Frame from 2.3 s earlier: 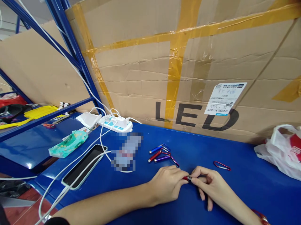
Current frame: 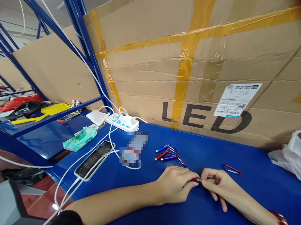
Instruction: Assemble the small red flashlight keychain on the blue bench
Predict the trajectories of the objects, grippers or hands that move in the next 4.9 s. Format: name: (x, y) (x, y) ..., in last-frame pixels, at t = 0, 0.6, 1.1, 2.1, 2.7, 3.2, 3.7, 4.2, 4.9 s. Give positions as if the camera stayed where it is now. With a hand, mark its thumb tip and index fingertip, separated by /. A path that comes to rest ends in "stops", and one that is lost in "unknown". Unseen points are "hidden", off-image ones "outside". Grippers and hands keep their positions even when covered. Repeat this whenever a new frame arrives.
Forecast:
left hand: (197, 182)/(199, 181) (195, 181)/(196, 176) (196, 188)/(193, 183) (200, 186)/(200, 185) (198, 185)/(200, 184) (196, 184)/(196, 183) (193, 180)/(195, 182) (195, 185)/(196, 186) (195, 181)/(196, 181)
right hand: (194, 181)/(202, 185) (195, 179)/(197, 179) (193, 184)/(200, 188) (197, 187)/(205, 192) (199, 187)/(208, 194) (196, 185)/(201, 186) (197, 180)/(196, 180) (196, 185)/(205, 187) (195, 182)/(204, 184)

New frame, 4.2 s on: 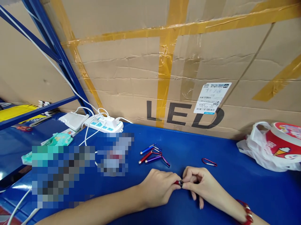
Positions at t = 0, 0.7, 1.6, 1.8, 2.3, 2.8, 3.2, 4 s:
right hand: (177, 186)/(186, 186) (177, 183)/(185, 182) (176, 183)/(183, 182) (175, 183)/(183, 181) (176, 184)/(183, 182) (177, 183)/(183, 182) (177, 181)/(180, 179) (177, 186)/(185, 183)

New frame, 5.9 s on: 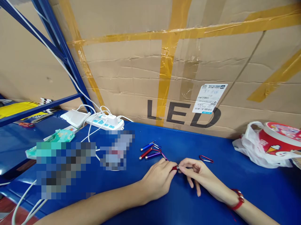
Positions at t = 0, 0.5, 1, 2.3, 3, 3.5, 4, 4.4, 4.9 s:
small red flashlight with metal key ring: (175, 168) (177, 173) (178, 176) (176, 174) (173, 170) (175, 175) (175, 175) (177, 173) (176, 172)
left hand: (174, 171)/(179, 169) (177, 175)/(179, 174) (178, 181)/(180, 176) (175, 176)/(178, 176) (174, 171)/(177, 170) (175, 176)/(178, 178) (175, 177)/(178, 174) (176, 176)/(177, 175) (177, 176)/(178, 170)
right hand: (179, 167)/(177, 169) (178, 172)/(180, 174) (177, 178)/(182, 180) (177, 175)/(183, 180) (181, 173)/(177, 170) (182, 174)/(179, 180) (178, 172)/(178, 176) (178, 169)/(180, 174) (179, 171)/(181, 173)

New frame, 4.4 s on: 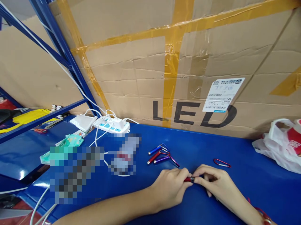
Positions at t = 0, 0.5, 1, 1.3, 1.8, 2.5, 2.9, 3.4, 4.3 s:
small red flashlight with metal key ring: (189, 179) (187, 178) (186, 178) (186, 176) (190, 176) (188, 178) (188, 177) (185, 173) (187, 179)
left hand: (188, 183)/(189, 182) (189, 183)/(190, 177) (188, 182)/(188, 177) (186, 179)/(188, 176) (188, 177)/(192, 175) (186, 177)/(189, 181) (189, 179)/(195, 179) (185, 173)/(191, 173) (187, 180)/(191, 183)
right hand: (190, 175)/(192, 180) (191, 178)/(194, 179) (192, 179)/(191, 178) (195, 180)/(190, 177) (203, 180)/(193, 178) (193, 176)/(193, 179) (192, 177)/(195, 186) (191, 178)/(192, 172) (198, 181)/(194, 182)

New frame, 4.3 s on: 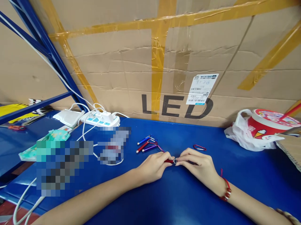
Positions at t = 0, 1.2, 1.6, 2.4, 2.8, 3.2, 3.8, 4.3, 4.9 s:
left hand: (170, 162)/(173, 165) (170, 163)/(175, 162) (171, 160)/(176, 160) (171, 157)/(175, 157) (171, 161)/(174, 166) (171, 163)/(171, 168) (171, 162)/(173, 164) stops
right hand: (178, 161)/(176, 163) (173, 163)/(177, 167) (175, 159)/(177, 164) (176, 160)/(174, 156) (179, 162)/(176, 163) (173, 160)/(176, 166) (173, 161)/(176, 166) (173, 160)/(175, 166) (173, 160)/(175, 162)

